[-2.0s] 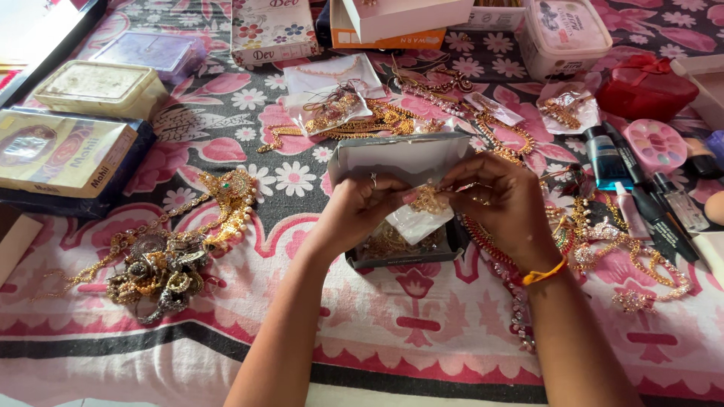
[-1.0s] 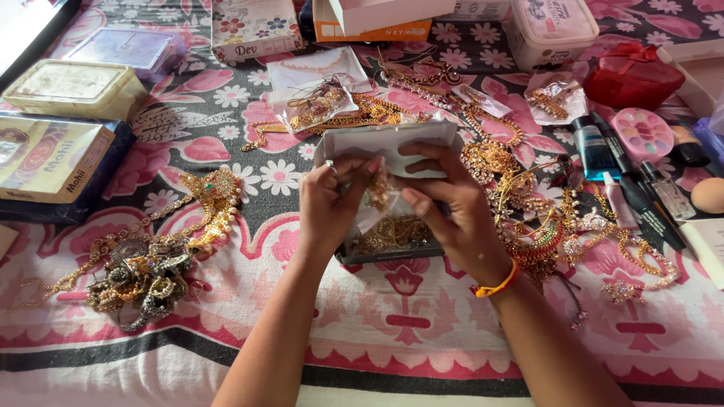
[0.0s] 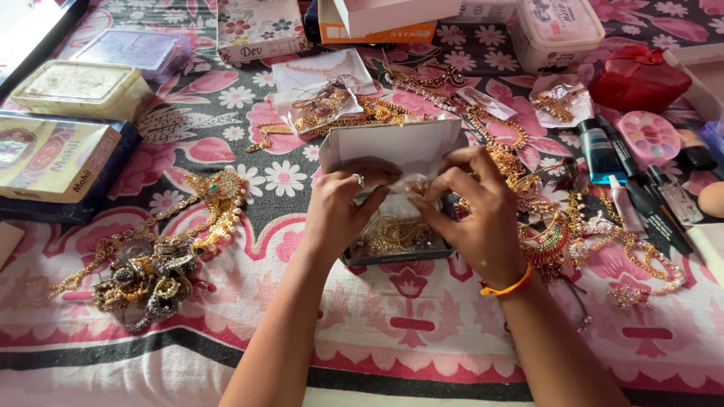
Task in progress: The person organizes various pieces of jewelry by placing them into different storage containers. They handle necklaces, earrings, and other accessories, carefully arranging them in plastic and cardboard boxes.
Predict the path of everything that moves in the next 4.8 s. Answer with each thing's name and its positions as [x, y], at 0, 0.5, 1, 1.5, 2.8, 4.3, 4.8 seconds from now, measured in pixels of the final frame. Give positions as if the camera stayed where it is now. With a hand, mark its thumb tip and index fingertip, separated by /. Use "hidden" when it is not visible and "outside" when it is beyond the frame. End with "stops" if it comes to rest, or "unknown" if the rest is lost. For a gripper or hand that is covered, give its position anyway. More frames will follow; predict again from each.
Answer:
small clear pouch with gold jewelry: [406, 196] [393, 199] [406, 198] [411, 213] [420, 201] [406, 220] [399, 221]
left hand: [385, 190]/[391, 176] [383, 189]/[391, 175] [391, 195]/[390, 186] [400, 209]/[402, 181] [398, 190]/[403, 167] [402, 196]/[399, 186] [389, 188]/[400, 173]
right hand: [417, 200]/[439, 195] [418, 206]/[431, 199] [426, 195]/[431, 172] [428, 188]/[448, 181] [423, 196]/[430, 176] [437, 191]/[426, 183] [410, 232]/[405, 209]

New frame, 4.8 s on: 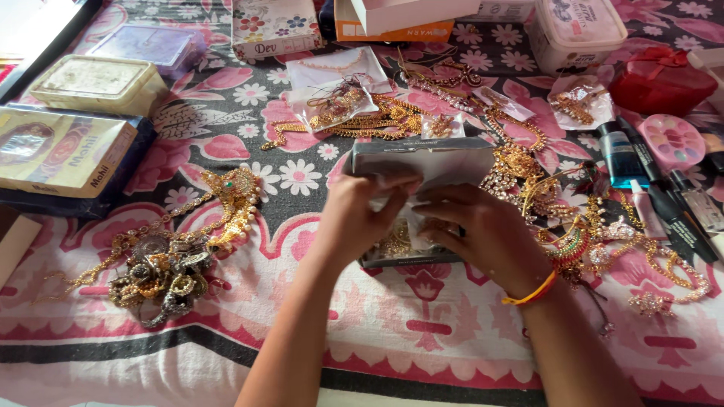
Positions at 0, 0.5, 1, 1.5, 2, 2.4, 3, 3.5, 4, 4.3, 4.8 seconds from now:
small clear pouch with gold jewelry: [424, 224] [427, 224] [481, 233] [481, 233] [481, 233] [481, 233] [481, 233] [481, 233] [481, 233] hidden hidden
black cardboard box with hinged lid: [415, 217] [416, 221] [423, 216] [415, 206] [408, 198] [416, 191] [450, 208] [440, 185] [422, 200] [410, 210] [427, 174]
left hand: [406, 189]/[419, 174] [356, 198]/[333, 117] [351, 209]/[355, 172] [358, 187]/[359, 186] [357, 164]/[360, 172] [348, 165]/[367, 152] [375, 212]/[398, 180] [356, 163]/[375, 137] [353, 165]/[372, 149] [359, 167]/[379, 152] [376, 204]/[376, 124]
right hand: [426, 234]/[422, 211] [422, 232]/[425, 217] [514, 163]/[506, 174] [472, 209]/[469, 183] [471, 195]/[466, 168] [485, 194]/[464, 159] [518, 155]/[467, 157] [515, 162]/[479, 157] [496, 178]/[465, 163] [491, 186]/[455, 165] [506, 171]/[475, 161]

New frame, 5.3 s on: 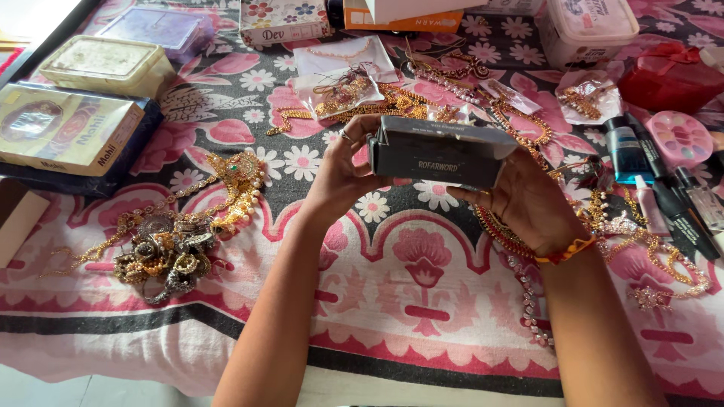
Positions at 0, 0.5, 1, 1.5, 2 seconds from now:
black cardboard box with hinged lid: [439, 153] [427, 147] [437, 151] [441, 148] [426, 132]
left hand: [398, 184]/[388, 124] [399, 170]/[395, 116] [411, 184]/[414, 135] [413, 185]/[411, 142] [404, 166]/[395, 119]
right hand: [510, 148]/[477, 141] [458, 172]/[453, 159] [453, 169]/[450, 177] [452, 172]/[455, 185] [465, 169]/[466, 168]

